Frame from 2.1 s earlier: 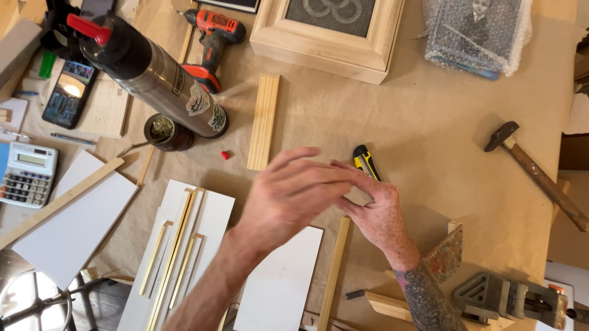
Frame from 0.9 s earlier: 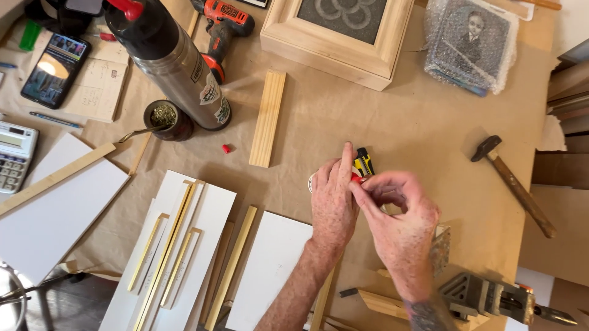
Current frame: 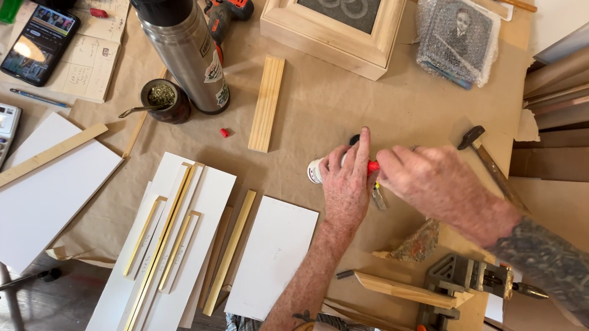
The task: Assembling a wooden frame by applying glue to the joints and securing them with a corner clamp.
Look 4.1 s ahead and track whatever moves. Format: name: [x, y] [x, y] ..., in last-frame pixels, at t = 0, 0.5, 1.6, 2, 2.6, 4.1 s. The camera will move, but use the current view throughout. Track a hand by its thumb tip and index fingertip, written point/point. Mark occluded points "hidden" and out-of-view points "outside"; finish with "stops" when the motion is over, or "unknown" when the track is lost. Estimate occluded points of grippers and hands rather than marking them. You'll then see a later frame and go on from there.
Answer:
white glue bottle with red nozzle: [333, 169] [336, 166] [345, 170] [345, 168] [349, 166] [349, 163]
left hand: [384, 164]/[364, 133] [370, 167]/[360, 129] [374, 177]/[365, 166] [369, 178]/[363, 166] [368, 175]/[369, 162] [364, 170]/[381, 124]
right hand: [382, 167]/[394, 165] [375, 171]/[368, 154] [390, 156]/[376, 150] [374, 161]/[380, 162] [379, 155]/[382, 155] [372, 149]/[383, 145]

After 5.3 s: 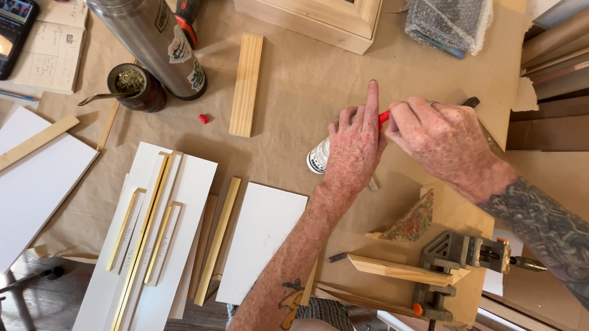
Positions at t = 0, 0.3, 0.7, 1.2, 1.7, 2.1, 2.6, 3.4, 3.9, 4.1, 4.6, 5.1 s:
white glue bottle with red nozzle: [337, 147] [337, 147] [337, 149] [333, 154] [335, 152] [335, 153] [334, 155] [338, 157] [339, 163] [336, 153] [342, 156] [346, 140]
left hand: [388, 130]/[372, 87] [385, 128]/[371, 88] [377, 141]/[374, 96] [368, 148]/[366, 105] [364, 148]/[361, 105] [358, 157]/[368, 111] [364, 155]/[374, 111] [373, 159]/[385, 114] [362, 172]/[383, 137] [355, 164]/[377, 140] [373, 156]/[379, 133] [382, 127]/[385, 114]
right hand: [393, 113]/[405, 120] [393, 112]/[401, 108] [400, 122]/[389, 125] [382, 141]/[386, 132] [383, 130]/[377, 139] [378, 147]/[371, 137] [387, 152]/[382, 147] [403, 152]/[399, 149] [391, 161]/[377, 170] [401, 170]/[384, 180] [388, 156]/[391, 146] [390, 129]/[391, 117]

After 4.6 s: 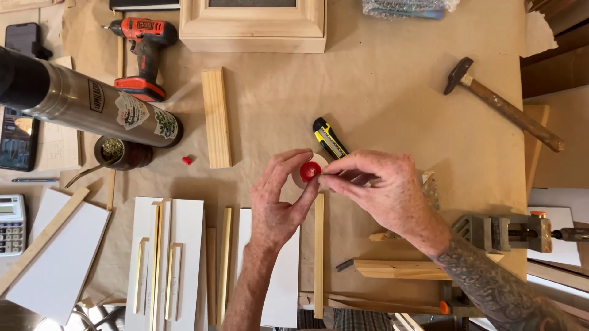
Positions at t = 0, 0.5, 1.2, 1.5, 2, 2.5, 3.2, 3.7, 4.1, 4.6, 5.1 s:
white glue bottle with red nozzle: [306, 174] [309, 156] [327, 132] [328, 131] [327, 129] [302, 165] [298, 172] stops
left hand: [320, 177]/[313, 155] [322, 145]/[321, 131] [332, 125]/[329, 109] [331, 121]/[329, 109] [330, 120]/[328, 105] [307, 161]/[312, 142] outside outside outside outside outside
right hand: [321, 180]/[322, 170] [333, 143]/[329, 132] [342, 111]/[339, 103] [337, 107]/[336, 101] [335, 95]/[335, 95] [392, 231]/[381, 229] outside outside outside outside outside

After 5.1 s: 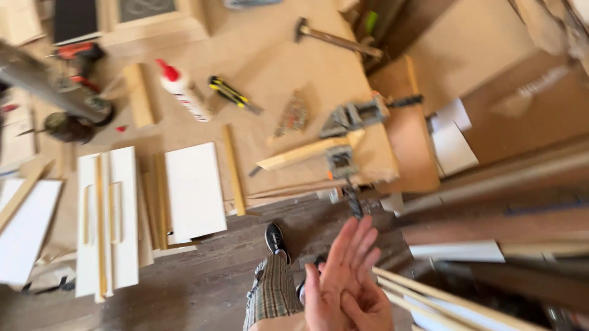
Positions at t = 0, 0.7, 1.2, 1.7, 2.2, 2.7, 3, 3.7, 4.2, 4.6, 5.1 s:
yellow and black utility knife: [233, 95] [233, 95] [241, 47] [207, 22] [203, 30] [216, 49] [214, 53] [221, 54] [214, 61] [165, 55] [175, 61]
left hand: [309, 263]/[354, 221] [160, 88]/[137, 71] [162, 58]/[159, 54] [162, 61]/[172, 61] [163, 59]/[176, 56] [162, 60]/[174, 56] [165, 59]/[175, 56] [168, 59]/[175, 57] [166, 59]/[173, 58] [164, 59]/[175, 59] [167, 63]/[179, 60]
right hand: [339, 294]/[343, 258] [230, 100]/[245, 83] [233, 69]/[238, 55] [194, 48]/[198, 25] [188, 51]/[194, 38] [204, 69]/[201, 52] [203, 69]/[202, 55] [209, 71]/[210, 56] [199, 77]/[198, 66] [160, 52]/[158, 59] [167, 69]/[161, 64]

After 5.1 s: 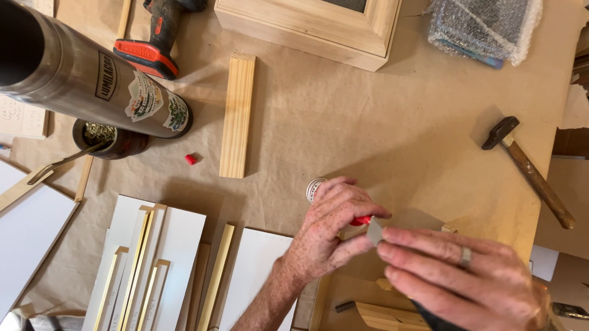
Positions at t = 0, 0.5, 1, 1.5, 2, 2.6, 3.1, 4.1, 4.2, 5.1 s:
yellow and black utility knife: [426, 308] [460, 297] [446, 294] [416, 302] [420, 304] [449, 302] [420, 302] [460, 293] [460, 293] outside
left hand: [378, 241]/[384, 214] [384, 241]/[382, 216] [378, 229]/[382, 217] [370, 229]/[381, 216] [376, 231]/[379, 214] [374, 233]/[382, 213] [376, 229]/[381, 217] [382, 230]/[385, 211] [382, 230]/[383, 214] [363, 218]/[357, 218]
right hand: [389, 286]/[381, 271] [404, 279]/[415, 266] [393, 273]/[400, 257] [389, 278]/[389, 270] [388, 279]/[388, 273] [393, 285]/[409, 268] [407, 297]/[388, 266] [446, 286]/[427, 251] [447, 310]/[425, 253] [466, 327]/[443, 291]

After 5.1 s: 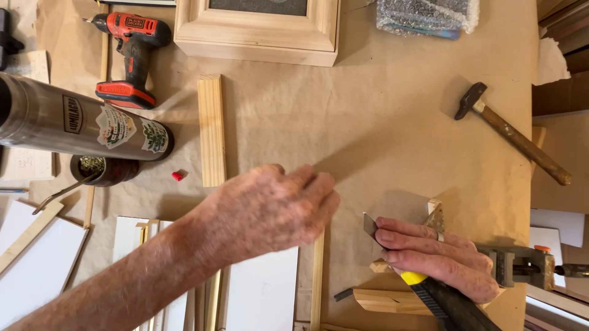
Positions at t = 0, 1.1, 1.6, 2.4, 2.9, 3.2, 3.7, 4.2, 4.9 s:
yellow and black utility knife: [436, 294] [454, 276] [408, 260] [405, 255] [370, 264] [360, 268] [404, 266] [394, 260] [363, 268]
left hand: [315, 201]/[308, 201] [308, 258]/[303, 252] [321, 221]/[320, 183] [325, 210]/[329, 193] [318, 211]/[334, 195] [323, 207]/[336, 194] [334, 219]/[334, 193] [328, 218]/[337, 193] [318, 216]/[339, 203]
right hand: [408, 283]/[387, 254] [387, 272]/[396, 261] [356, 237]/[369, 232] [352, 237]/[364, 232] [344, 257]/[338, 234] [347, 256]/[338, 242] [366, 264]/[375, 242] [353, 250]/[359, 231] [357, 264]/[344, 251]

